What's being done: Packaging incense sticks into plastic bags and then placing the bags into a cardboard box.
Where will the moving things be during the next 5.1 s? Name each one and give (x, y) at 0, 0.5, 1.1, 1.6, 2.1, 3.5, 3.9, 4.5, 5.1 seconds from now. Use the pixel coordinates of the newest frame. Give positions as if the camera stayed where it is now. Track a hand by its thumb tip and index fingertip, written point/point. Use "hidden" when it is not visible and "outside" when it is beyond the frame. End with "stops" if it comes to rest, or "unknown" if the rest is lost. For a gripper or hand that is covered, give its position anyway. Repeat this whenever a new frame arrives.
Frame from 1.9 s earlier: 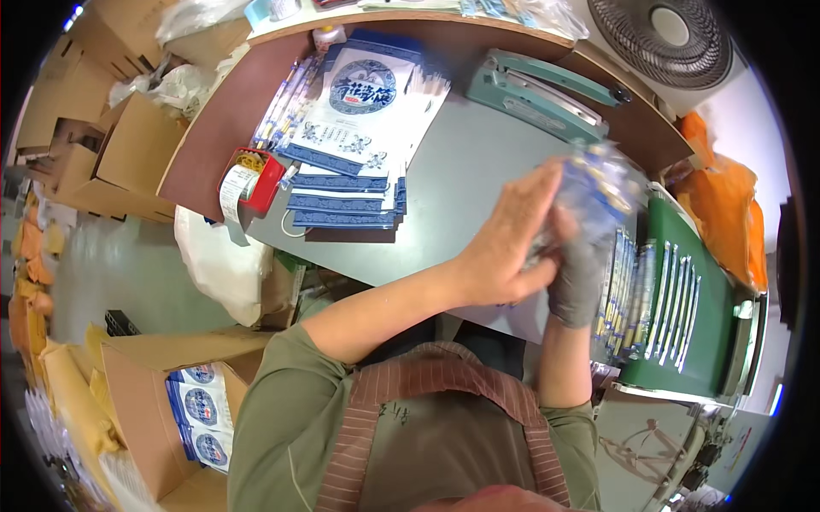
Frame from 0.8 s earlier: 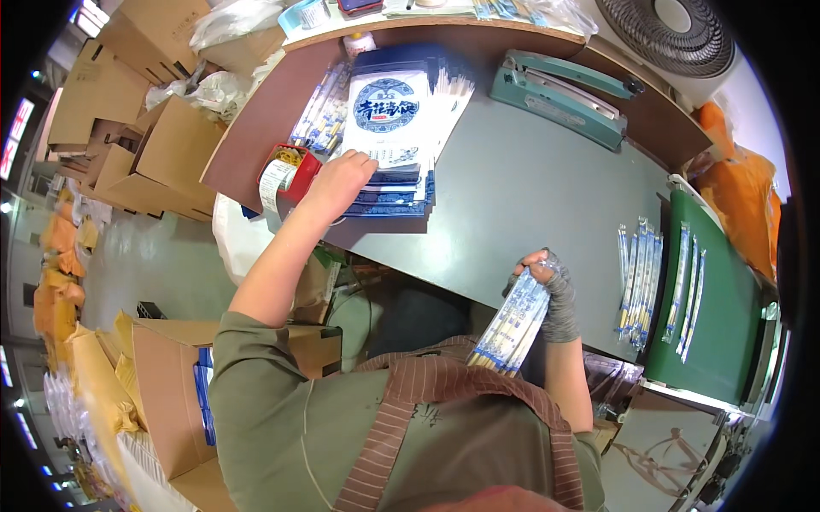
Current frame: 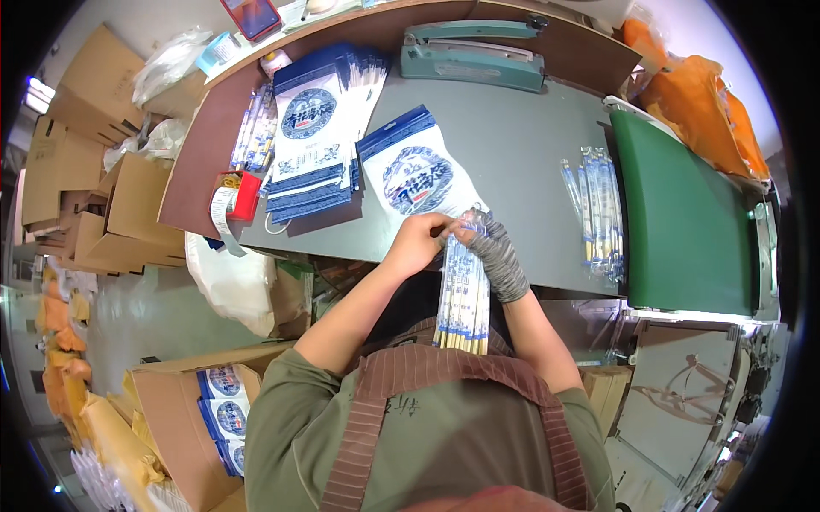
bundle of wrapped sticks: (464, 288) (456, 328) hidden hidden hidden hidden hidden hidden hidden
bundle of wrapped sticks: (597, 212) (597, 212) (597, 212) (597, 212) (597, 212) (586, 127) (500, 258) (456, 279) (473, 287)
blue and white plastic bag: (418, 179) (454, 222) (452, 207) (467, 153) (464, 61) (415, 163) stops
blue and white plastic bag: (306, 128) (306, 128) (306, 128) (306, 128) (306, 128) (306, 128) (306, 128) (285, 123) (281, 129)
left hand: (449, 239)/(453, 230) (446, 322)/(460, 305) (425, 295)/(430, 283) (415, 86)/(448, 63) (388, 49)/(427, 25) (596, 192)/(546, 99) (515, 303)/(517, 288) (299, 175)/(292, 173) (354, 136)/(362, 130)
right hand: (457, 231)/(450, 225) (461, 340)/(460, 320) (490, 288)/(495, 258) (550, 89)/(514, 59) (507, 60)/(486, 30) (563, 156)/(588, 105) (527, 178)/(557, 123) (471, 229)/(467, 227) (490, 237)/(486, 234)

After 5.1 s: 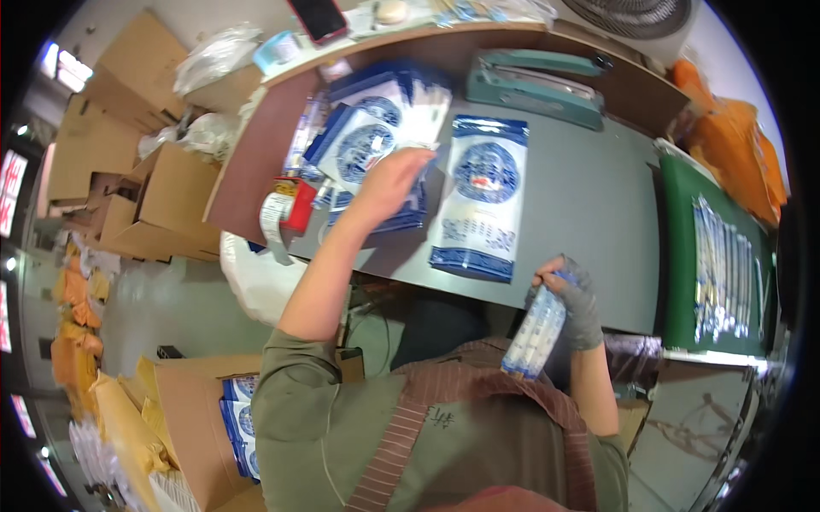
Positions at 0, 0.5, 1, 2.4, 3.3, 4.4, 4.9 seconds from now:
bundle of wrapped sticks: (536, 328) (550, 341) (550, 342) (525, 362) (532, 362) hidden hidden
bundle of wrapped sticks: (721, 271) (721, 271) (721, 271) (721, 271) (721, 271) (641, 244) (609, 236)
blue and white plastic bag: (365, 151) (381, 163) (372, 171) (580, 253) (579, 280) (522, 197) (491, 176)
left hand: (423, 162)/(430, 155) (424, 211)/(420, 189) (405, 206)/(405, 201) (539, 348)/(551, 344) (514, 336)/(511, 331) (529, 266)/(525, 246) (578, 216)/(561, 190)
right hand: (549, 278)/(544, 273) (569, 289)/(562, 284) (569, 290)/(564, 285) (521, 381)/(529, 340) (564, 353)/(567, 333) (625, 244)/(652, 218) (629, 223)/(656, 216)

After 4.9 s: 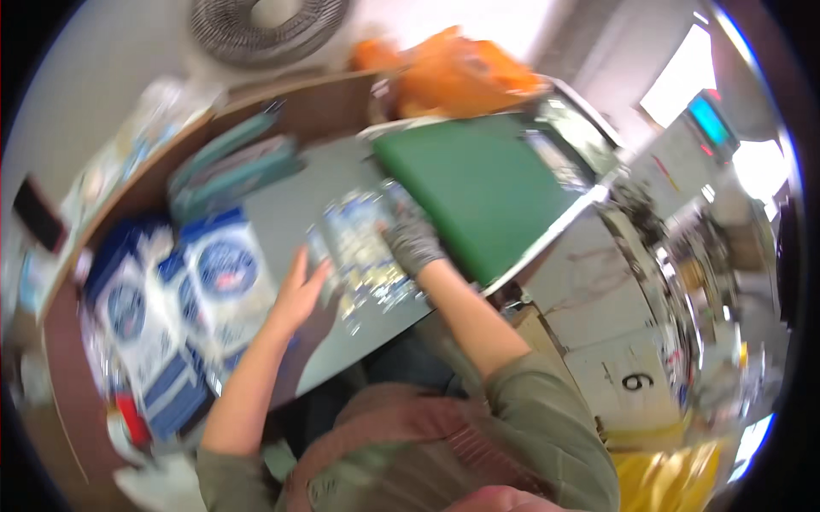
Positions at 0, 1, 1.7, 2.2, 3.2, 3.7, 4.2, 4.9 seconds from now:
bundle of wrapped sticks: (368, 250) (336, 230) (371, 381) (345, 390) (357, 396) (388, 393) (370, 374) (377, 383)
blue and white plastic bag: (136, 323) (136, 323) (136, 323) (136, 332) (169, 383) (164, 362) (272, 308) (313, 311)
blue and white plastic bag: hidden hidden hidden hidden hidden (170, 390) (175, 374) (175, 374)
left hand: (323, 264)/(301, 250) (347, 215)/(305, 199) (389, 380)/(385, 374) (169, 385)/(162, 376) (220, 448)/(207, 432) (190, 362)/(192, 365) (329, 336)/(331, 331) (367, 361)/(363, 360)
right hand: (378, 225)/(400, 197) (313, 224)/(313, 211) (340, 341)/(327, 327) (308, 341)/(310, 346) (324, 339)/(327, 347) (364, 338)/(360, 345) (339, 331)/(334, 333) (382, 365)/(401, 353)

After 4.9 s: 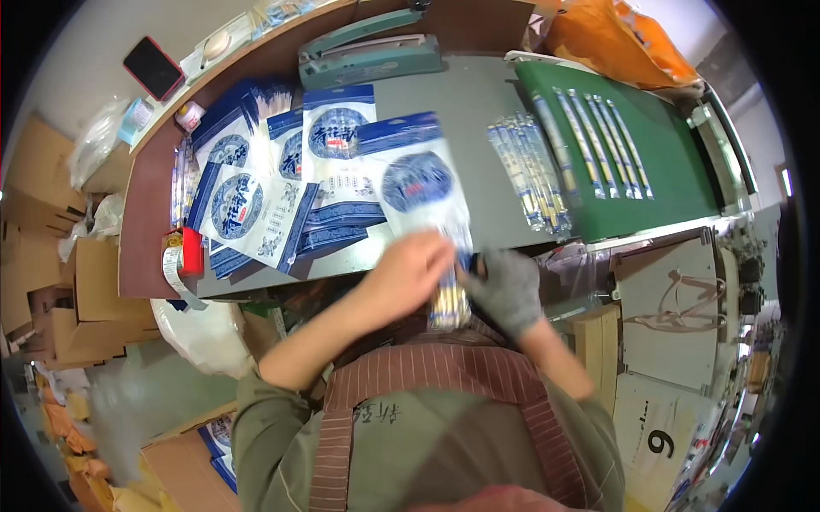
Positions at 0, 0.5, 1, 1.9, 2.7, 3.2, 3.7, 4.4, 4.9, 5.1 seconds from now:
bundle of wrapped sticks: (538, 172) (538, 172) (538, 172) (545, 82) (433, 285) (443, 291) (429, 299) (399, 235) hidden hidden
blue and white plastic bag: (418, 195) (458, 110) (433, 132) (408, 138) stops
blue and white plastic bag: (251, 215) (251, 215) (251, 215) (251, 215) (240, 208) (324, 191) (333, 218) (392, 212) (379, 100) (385, 67)
left hand: (450, 258)/(445, 257) (378, 11)/(378, 7) (427, 185)/(418, 182) (565, 128)/(514, 69) (306, 236)/(295, 226) (386, 222)/(389, 215) (386, 240)/(386, 226) (346, 201)/(353, 171) (296, 22)/(315, 14) (340, 79)/(349, 62)
right hand: (462, 275)/(486, 273) (443, 30)/(448, 41) (572, 158)/(591, 149) (556, 113)/(535, 95) (430, 230)/(425, 226) (436, 238)/(431, 233) (398, 259)/(395, 240) (443, 160)/(426, 128) outside (464, 79)/(438, 57)

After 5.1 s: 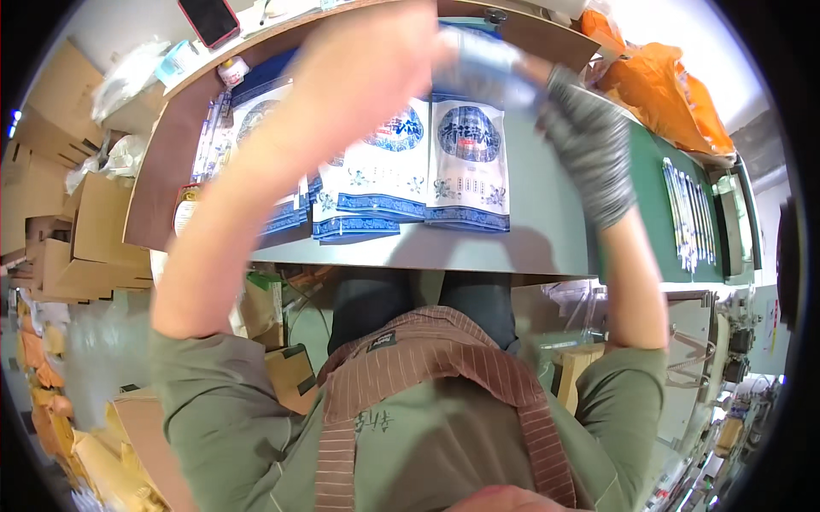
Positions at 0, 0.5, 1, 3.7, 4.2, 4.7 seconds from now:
blue and white plastic bag: (469, 159) (469, 159) (279, 402) hidden hidden hidden
blue and white plastic bag: (480, 70) (489, 127) (264, 461) (237, 474) (222, 475) (208, 480)
open cardboard box of filled bags: (179, 435) (179, 435) (179, 435) (233, 476) (223, 474) (206, 476)
left hand: (426, 68)/(438, 53) (453, 156)/(461, 141) (396, 478)/(378, 472) unknown
right hand: (541, 103)/(522, 75) (547, 198)/(525, 191) (231, 351)/(239, 375) (338, 443)/(329, 436) (299, 474)/(312, 484) (334, 474)/(333, 466)

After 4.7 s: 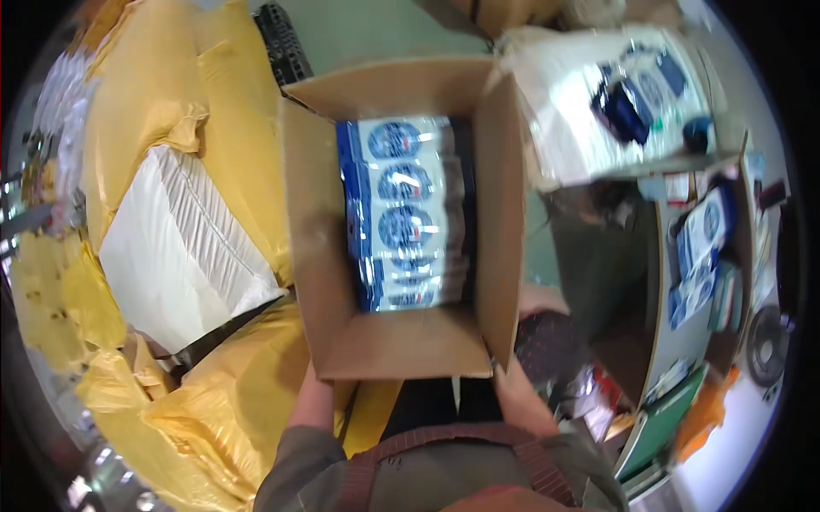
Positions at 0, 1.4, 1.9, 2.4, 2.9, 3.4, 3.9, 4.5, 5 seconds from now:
blue and white plastic bag: (407, 228) outside outside outside (159, 3) hidden hidden hidden hidden
open cardboard box of filled bags: (404, 218) outside outside outside outside hidden hidden hidden hidden
empty open cardboard box: outside outside outside outside outside outside outside outside (491, 12)
left hand: (333, 325)/(335, 308) outside outside outside (117, 38)/(121, 41) outside outside outside (484, 40)/(478, 34)
right hand: (507, 348)/(499, 336) outside outside outside (166, 11)/(170, 15) outside outside (213, 99)/(206, 130) (646, 405)/(656, 429)

